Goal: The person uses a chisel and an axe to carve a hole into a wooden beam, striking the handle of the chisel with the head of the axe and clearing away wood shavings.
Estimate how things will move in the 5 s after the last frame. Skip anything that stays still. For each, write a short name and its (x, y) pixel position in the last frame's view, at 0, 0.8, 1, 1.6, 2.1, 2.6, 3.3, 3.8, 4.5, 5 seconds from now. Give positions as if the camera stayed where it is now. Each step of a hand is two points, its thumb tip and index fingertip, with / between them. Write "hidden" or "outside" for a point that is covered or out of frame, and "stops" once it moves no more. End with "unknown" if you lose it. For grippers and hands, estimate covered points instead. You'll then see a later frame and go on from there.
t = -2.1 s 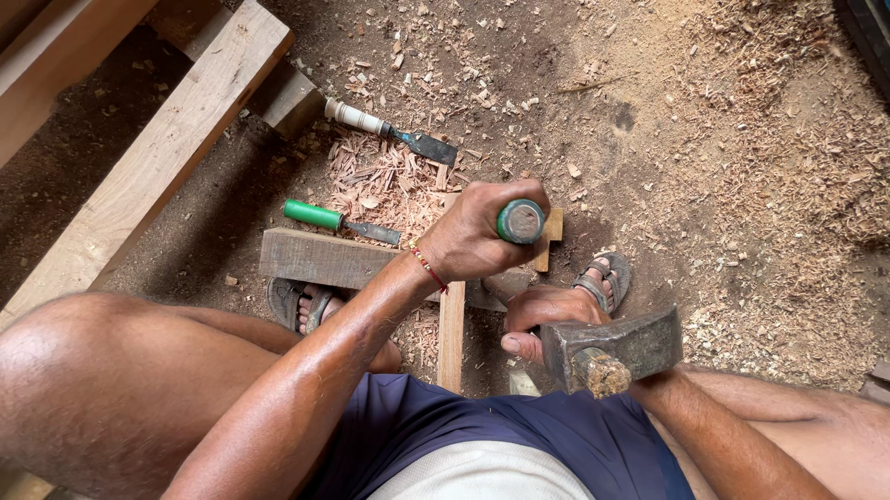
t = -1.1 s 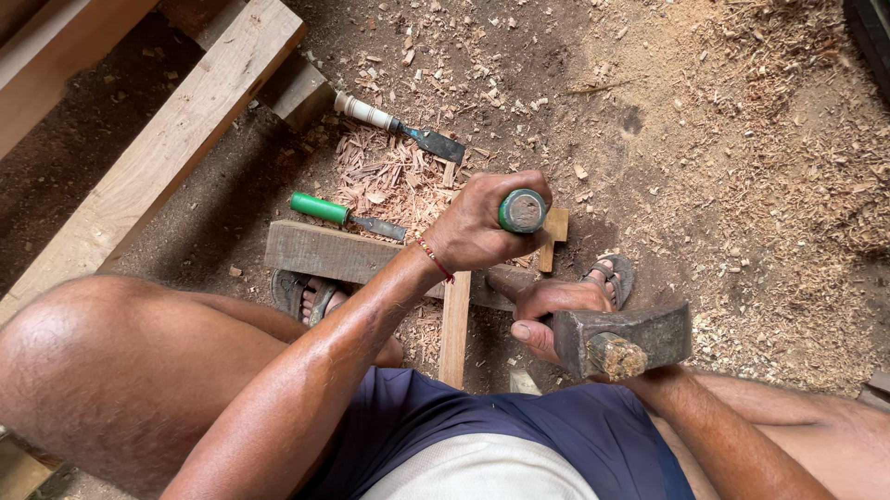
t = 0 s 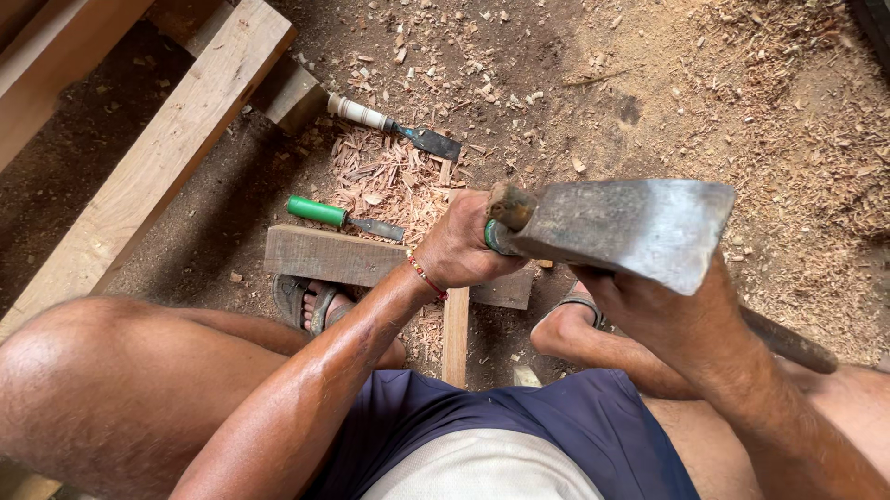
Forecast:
large green-handled chisel with metal ring: (494, 235) (498, 233) (489, 239) (497, 239) (501, 240) (503, 239) (503, 225) (504, 216) (477, 159) (465, 184)
axe with wooden handle: (647, 254) (722, 312) (640, 251) (724, 282) (719, 280) (761, 277) (569, 266) (602, 354) (557, 354) (561, 356)
left hand: (532, 258)/(542, 228) (531, 261)/(541, 221) (524, 259)/(524, 230) (524, 259)/(524, 234) (526, 257)/(526, 230) (521, 259)/(514, 247) (512, 251)/(513, 245) (540, 246)/(514, 229) (536, 186)/(507, 161) (517, 203)/(490, 192)
right hand: (581, 261)/(582, 238) (573, 261)/(573, 241) (581, 256)/(582, 235) (576, 254)/(577, 234) (594, 249)/(596, 230) (586, 259)/(586, 243) (548, 260)/(546, 245) (515, 351)/(536, 343) (486, 378)/(516, 368) (484, 376)/(518, 360)

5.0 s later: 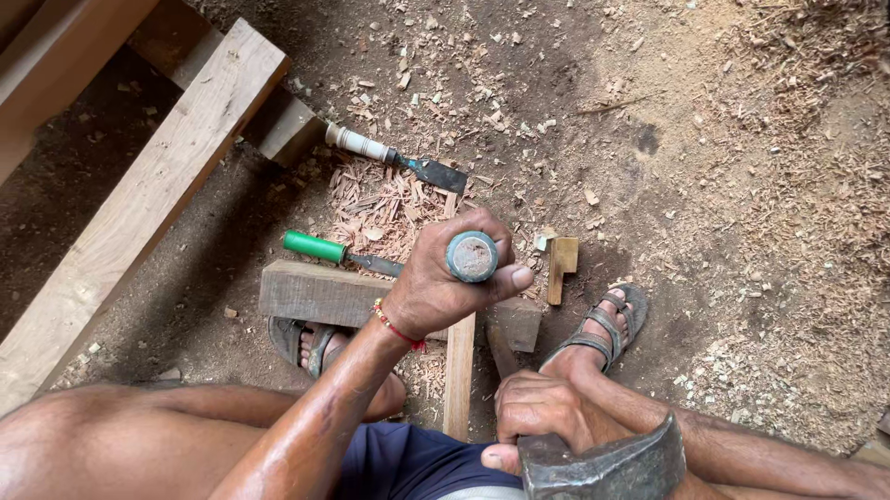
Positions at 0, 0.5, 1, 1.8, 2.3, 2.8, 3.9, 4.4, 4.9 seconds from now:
large green-handled chisel with metal ring: (471, 257) (460, 256) (511, 282) (487, 287) (492, 293) (496, 299) (497, 250) (513, 257) (548, 256)
axe with wooden handle: (573, 450) (574, 449) (764, 332) (649, 325) (617, 336) (633, 343) (562, 459) (558, 465) (571, 432)
left hand: (528, 281)/(499, 267) (512, 280)/(487, 266) (541, 302)/(528, 281) (539, 312)/(531, 278) (538, 321)/(540, 282) (539, 317)/(540, 294) (576, 290)/(536, 266) (562, 288)/(539, 255) (582, 290)/(574, 257)
right hand: (489, 471)/(526, 448) (488, 461)/(518, 443) (552, 349)/(578, 348) (582, 333)/(613, 328) (559, 335)/(586, 328) (570, 329)/(598, 320) (479, 484)/(503, 461) (474, 495)/(514, 465) (491, 440)/(523, 423)

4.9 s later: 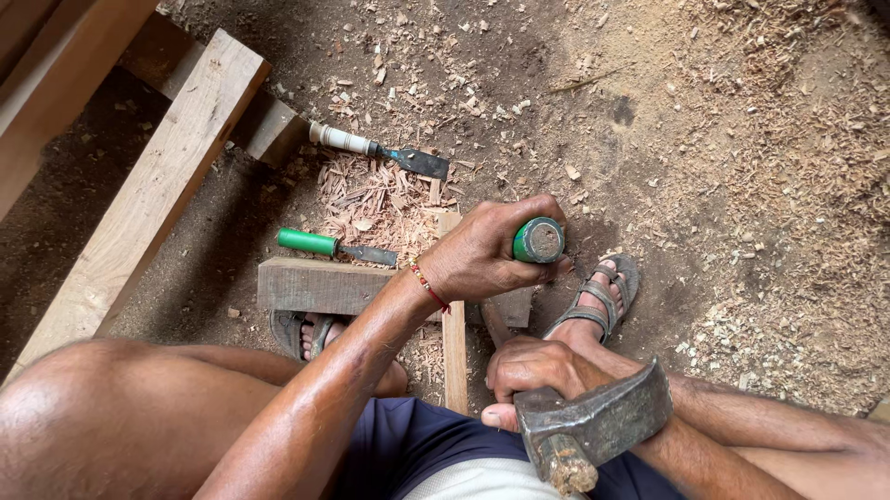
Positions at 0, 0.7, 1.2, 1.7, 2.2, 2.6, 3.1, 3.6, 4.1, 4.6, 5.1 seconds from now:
large green-handled chisel with metal ring: (533, 242) (537, 239) (540, 241) (541, 241) (541, 242) (543, 244) (547, 245) (557, 252) (547, 264) (529, 267) (523, 263)
axe with wooden handle: (570, 410) (567, 406) (567, 406) (566, 405) (566, 404) (567, 402) (564, 402) (696, 253) (666, 259) (665, 266) (734, 297)
left hand: (568, 271)/(558, 240) (566, 271)/(560, 239) (561, 273)/(566, 240) (561, 271)/(563, 238) (563, 271)/(563, 236) (561, 272)/(566, 238) (566, 273)/(568, 239) (572, 286)/(589, 242) (555, 292)/(556, 269) (546, 291)/(551, 268) (535, 290)/(551, 257)
right hand: (492, 424)/(523, 406) (489, 423)/(517, 406) (492, 421)/(518, 405) (489, 425)/(516, 406) (495, 423)/(517, 404) (498, 419)/(518, 401) (499, 416)/(516, 397) (631, 262)/(648, 234) (607, 288)/(605, 260) (603, 290)/(605, 263) (638, 274)/(652, 238)

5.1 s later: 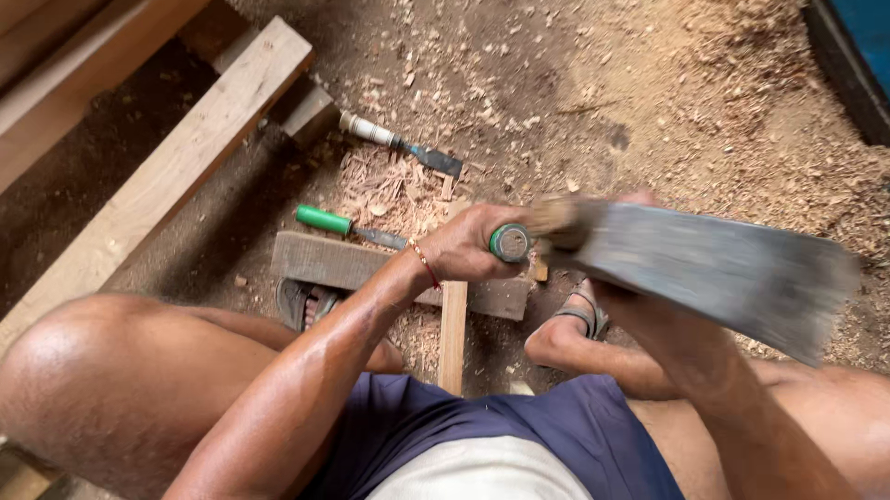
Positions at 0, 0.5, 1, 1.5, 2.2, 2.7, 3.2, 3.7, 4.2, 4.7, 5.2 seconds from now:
large green-handled chisel with metal ring: (506, 243) (509, 242) (512, 241) (445, 172) (417, 199) (417, 199) (417, 200) (421, 202) (442, 211) (431, 222) (423, 233)
axe with wooden handle: (681, 271) (577, 254) (570, 352) (559, 351) (531, 381) (532, 381) (530, 383) (526, 385) (612, 280) (524, 180) (520, 188)
left hand: (514, 269)/(532, 241) (512, 264)/(530, 232) (549, 256)/(527, 237) (469, 147)/(453, 150) (423, 187)/(405, 173) (423, 188)/(404, 174) (420, 190)/(403, 174) (435, 192)/(415, 181) (481, 215)/(463, 204) (463, 222)/(447, 208) (461, 229)/(450, 211)
right hand: (603, 249)/(617, 219) (544, 256)/(552, 225) (490, 353)/(502, 346) (482, 371)/(502, 355) (485, 406)/(505, 376) (485, 408)/(504, 380) (483, 402)/(498, 379) (488, 406)/(497, 381) (534, 276)/(543, 265) (480, 177)/(485, 152) (492, 183)/(490, 165)

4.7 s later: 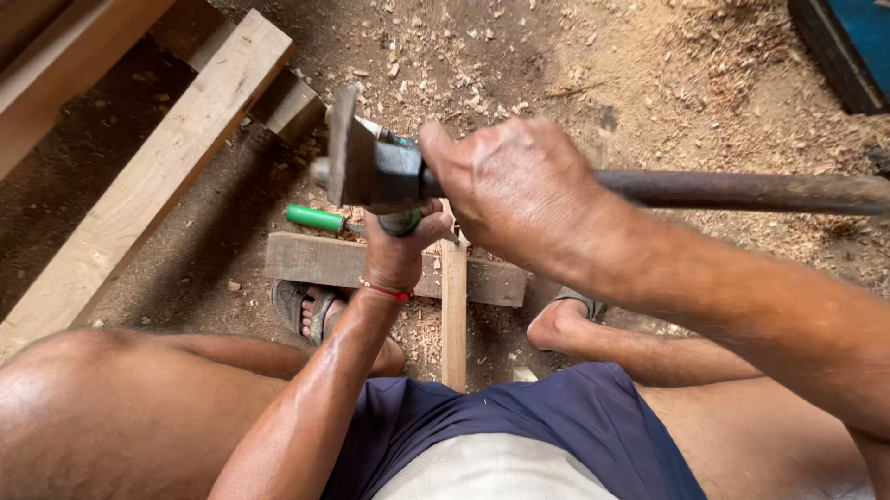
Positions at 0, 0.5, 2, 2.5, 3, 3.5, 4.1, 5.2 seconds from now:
large green-handled chisel with metal ring: (410, 222) (403, 234) hidden hidden (476, 273) (460, 217) (459, 242) (421, 163)
axe with wooden handle: (501, 178) (497, 187) (540, 240) (573, 278) (593, 367) (539, 361) (529, 374) (554, 383)
left hand: (443, 220)/(426, 206) (442, 227)/(430, 209) (493, 234)/(477, 207) (503, 236)/(494, 214) (506, 278)/(491, 255) (502, 209)/(477, 210) (497, 251)/(488, 233) (452, 185)/(433, 130)
right hand: (455, 177)/(458, 150) (468, 183)/(464, 164) (520, 224)/(524, 233) (511, 242)/(513, 221) (494, 334)/(511, 320) (470, 377)/(486, 352) (471, 393)/(495, 369) (502, 398)/(511, 373)

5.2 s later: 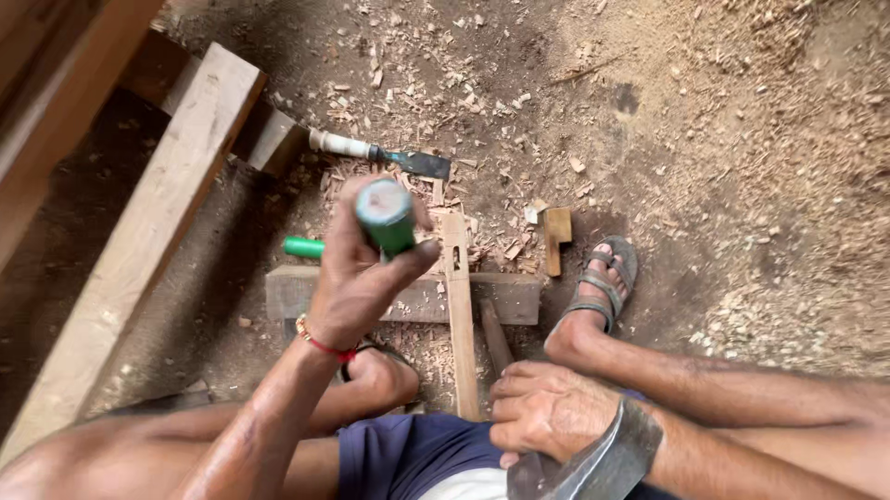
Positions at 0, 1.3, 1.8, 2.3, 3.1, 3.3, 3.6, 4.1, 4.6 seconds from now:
large green-handled chisel with metal ring: (395, 231) (466, 352) (465, 343) stops
axe with wooden handle: (563, 451) (613, 444) (612, 444) (611, 444) (608, 447) (606, 446) (608, 447) (605, 447) (610, 364)
left hand: (433, 250)/(405, 194) (484, 405)/(498, 377) (486, 406)/(500, 377) (486, 403)/(500, 374) (483, 405)/(499, 374) (483, 402)/(499, 374) (487, 402)/(499, 375) (493, 399)/(502, 370) (488, 391)/(493, 360)
right hand: (506, 469)/(516, 439) (501, 454)/(508, 435) (496, 412)/(508, 394) (493, 406)/(508, 386) (493, 467)/(511, 442) (493, 474)/(511, 448) (491, 476)/(510, 448) (482, 466)/(504, 437) (558, 440)/(566, 416)

